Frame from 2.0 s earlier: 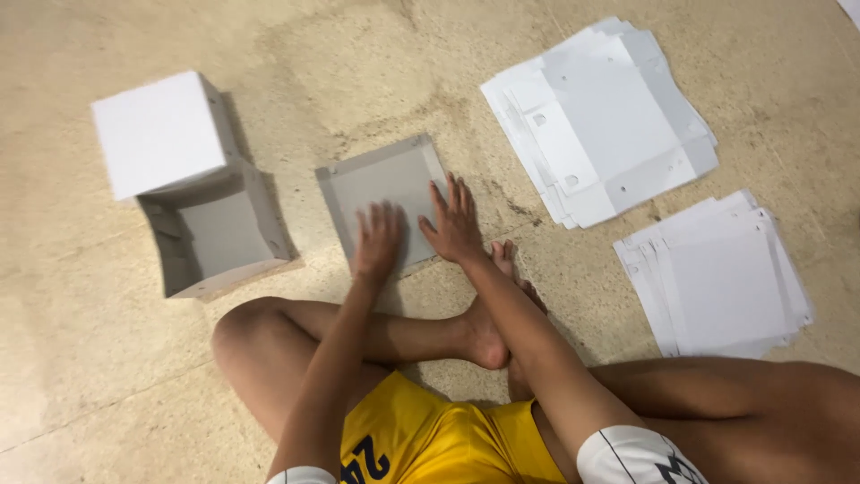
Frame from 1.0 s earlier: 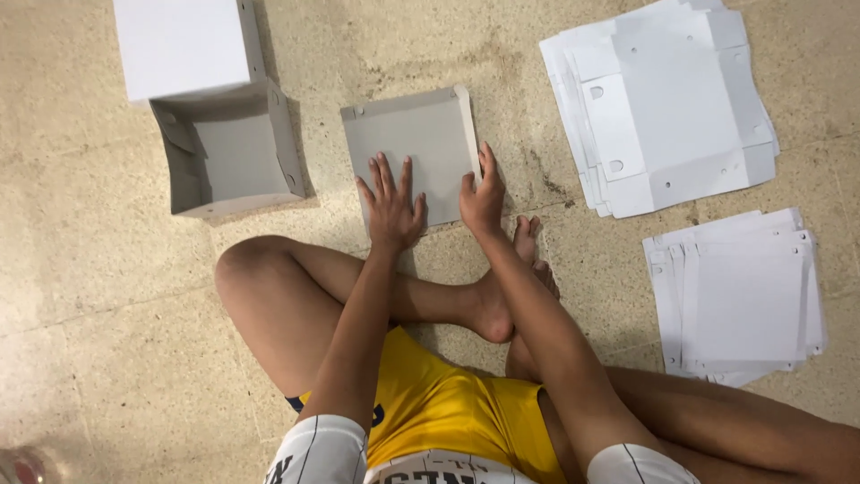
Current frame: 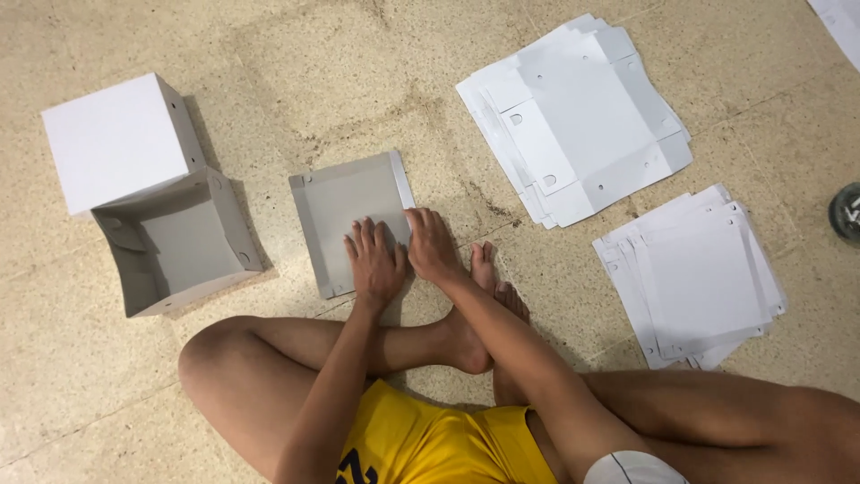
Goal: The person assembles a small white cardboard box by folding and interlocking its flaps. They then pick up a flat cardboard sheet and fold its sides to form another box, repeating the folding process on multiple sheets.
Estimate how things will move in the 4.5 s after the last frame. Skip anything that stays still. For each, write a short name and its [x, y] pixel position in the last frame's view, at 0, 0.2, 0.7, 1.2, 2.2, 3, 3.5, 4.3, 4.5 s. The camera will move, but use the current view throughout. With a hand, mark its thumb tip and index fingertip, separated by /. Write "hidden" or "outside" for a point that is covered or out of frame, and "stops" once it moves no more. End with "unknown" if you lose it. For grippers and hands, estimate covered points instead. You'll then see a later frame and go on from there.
grey and white cardboard lid sheet: [355, 222] [356, 222] [357, 223] [345, 201] [346, 193] stops
left hand: [402, 248]/[383, 223] [411, 247]/[399, 216] [431, 258]/[405, 222] [376, 278]/[384, 236] [350, 270]/[352, 240] [372, 273]/[375, 242] [376, 269]/[379, 238] [380, 265]/[362, 228] [384, 260]/[363, 229]
right hand: [416, 232]/[402, 212] [422, 231]/[405, 212] [414, 232]/[406, 209] [418, 214]/[416, 184] [413, 227]/[407, 209] [394, 233]/[397, 200] [392, 234]/[390, 202] [391, 237]/[379, 211] [393, 240]/[382, 214]

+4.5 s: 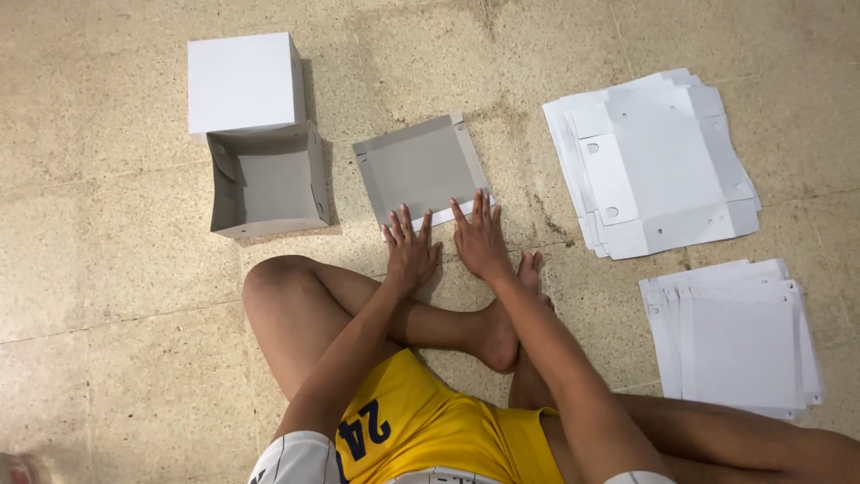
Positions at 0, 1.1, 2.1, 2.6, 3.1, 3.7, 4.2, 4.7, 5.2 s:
grey and white cardboard lid sheet: [422, 175] [424, 170] [423, 169] [419, 166] [423, 173] [426, 189] [435, 172] [443, 162] [443, 162]
left hand: [440, 244]/[429, 210] [441, 249]/[435, 214] [463, 246]/[446, 216] [449, 255]/[444, 215] [445, 257]/[445, 221] [429, 257]/[418, 227] [436, 236]/[422, 197] [434, 226]/[406, 202] [447, 242]/[428, 206]
right hand: [456, 226]/[451, 201] [470, 202]/[466, 193] [466, 198]/[458, 191] [462, 198]/[460, 188] [465, 205]/[470, 183] [453, 242]/[464, 226] [457, 223]/[468, 210] [467, 219]/[461, 203] [464, 220]/[469, 204]

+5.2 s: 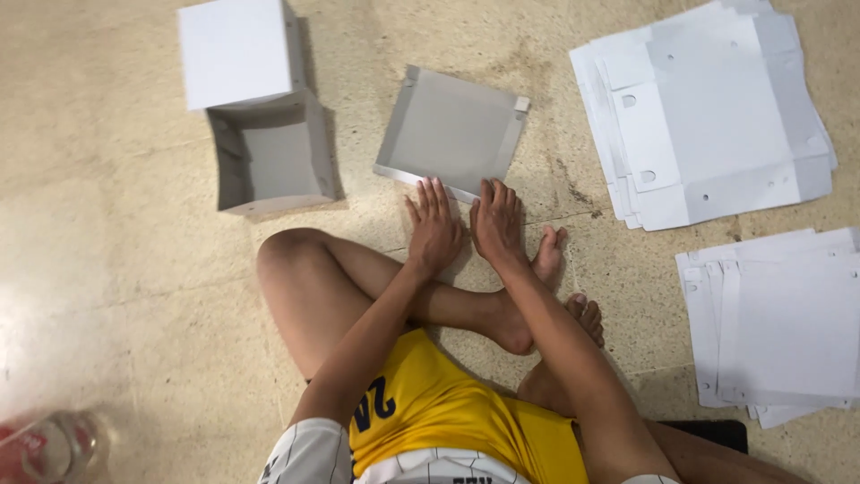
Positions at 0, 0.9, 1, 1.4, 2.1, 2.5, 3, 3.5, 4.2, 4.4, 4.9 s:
grey and white cardboard lid sheet: [453, 133] [452, 156] [452, 155] [441, 159] [439, 162] [433, 171] stops
left hand: [459, 222]/[438, 183] [450, 212]/[434, 174] [449, 211]/[427, 172] [436, 212]/[416, 179] [437, 212]/[418, 178] [460, 210]/[422, 173] [477, 222]/[426, 171] [475, 225]/[433, 172] [476, 236]/[446, 177] [471, 237]/[447, 177] [461, 237]/[443, 182]
right hand: [476, 199]/[482, 180] [507, 183]/[536, 161] [515, 186]/[535, 163] [494, 200]/[504, 177] [494, 202]/[499, 177] [485, 214]/[479, 195] [481, 215]/[478, 208] [479, 210]/[474, 207] [476, 211]/[473, 211] [472, 215]/[472, 214] [460, 219]/[466, 220]

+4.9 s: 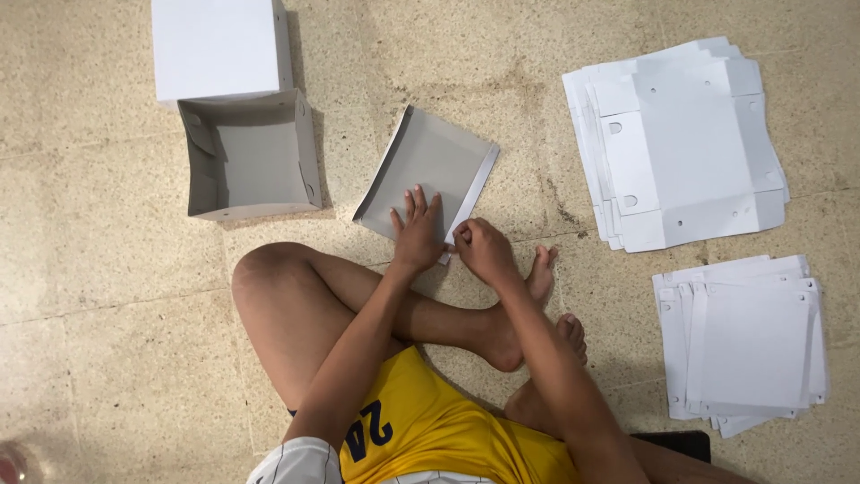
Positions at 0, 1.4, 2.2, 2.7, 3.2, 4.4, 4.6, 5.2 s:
grey and white cardboard lid sheet: [426, 183] [431, 181] [433, 185] [432, 187] [430, 180] [451, 174] [453, 173] [449, 161]
left hand: [452, 252]/[436, 195] [449, 248]/[445, 197] [452, 240]/[460, 212] [452, 237]/[452, 203] [432, 222]/[417, 190] [382, 214]/[391, 198] [389, 238]/[393, 212] [392, 223]/[393, 216]
right hand: [455, 235]/[459, 235] [479, 203]/[482, 205] [465, 221]/[467, 222] [459, 234]/[459, 216] [447, 250]/[448, 214] [504, 223]/[501, 204] [505, 222]/[500, 209] [500, 227]/[501, 200]

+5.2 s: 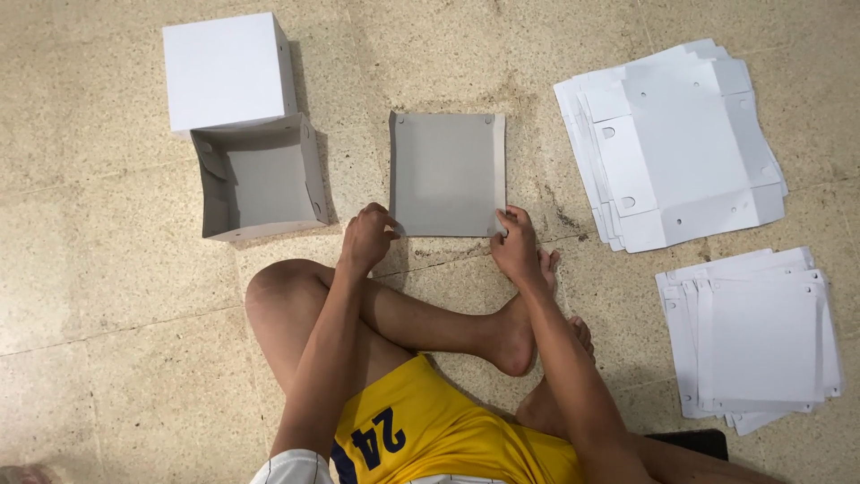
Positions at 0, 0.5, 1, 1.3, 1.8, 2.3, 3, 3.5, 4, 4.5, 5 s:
grey and white cardboard lid sheet: [447, 175] [446, 172] [449, 171] [452, 174] [447, 168] [448, 161] [435, 167] [434, 169] [435, 167] [435, 160] [433, 158]
left hand: [396, 237]/[396, 230] [392, 221]/[390, 220] [395, 224]/[394, 218] [395, 222]/[404, 221] [410, 237]/[407, 226] [404, 227]/[412, 220] [427, 226]/[443, 217] [433, 225]/[433, 222] [432, 224]/[434, 225] [428, 226]/[430, 229] [423, 230]/[428, 230]
right hand: [501, 235]/[500, 209] [504, 232]/[497, 220] [508, 218]/[510, 215] [510, 216]/[509, 212] [494, 228]/[501, 207] [489, 231]/[488, 215] [460, 204]/[502, 173] [449, 218]/[459, 211] [437, 229]/[440, 233] [474, 204]/[474, 207] [496, 195]/[491, 196]

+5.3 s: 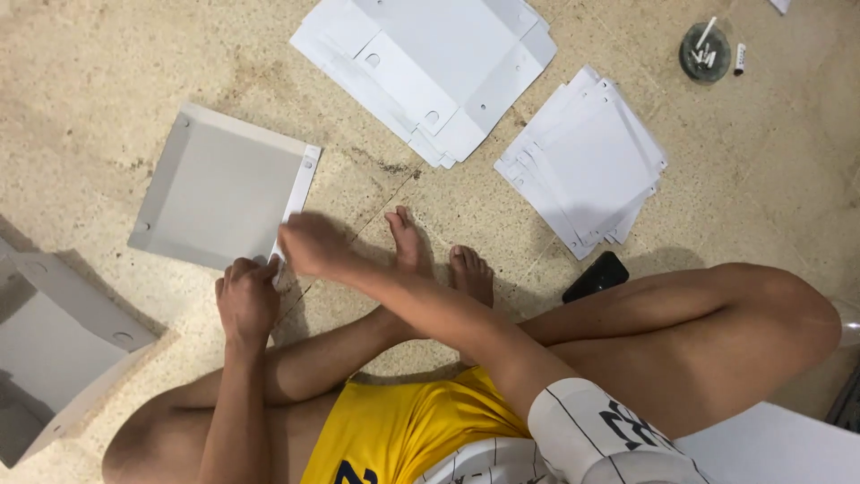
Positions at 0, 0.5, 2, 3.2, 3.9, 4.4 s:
grey and white cardboard lid sheet: [226, 191] [227, 188] [227, 189] [226, 191] [243, 178] [242, 181]
left hand: [272, 265]/[278, 265] [271, 266]/[279, 265] [271, 262]/[274, 261] [265, 269]/[272, 260] [263, 276]/[241, 250] [271, 275]/[233, 248]
right hand: [290, 250]/[292, 252] [302, 196]/[308, 203] [289, 242]/[292, 237] [316, 199]/[302, 164] [305, 244]/[302, 197] [305, 257]/[298, 205]

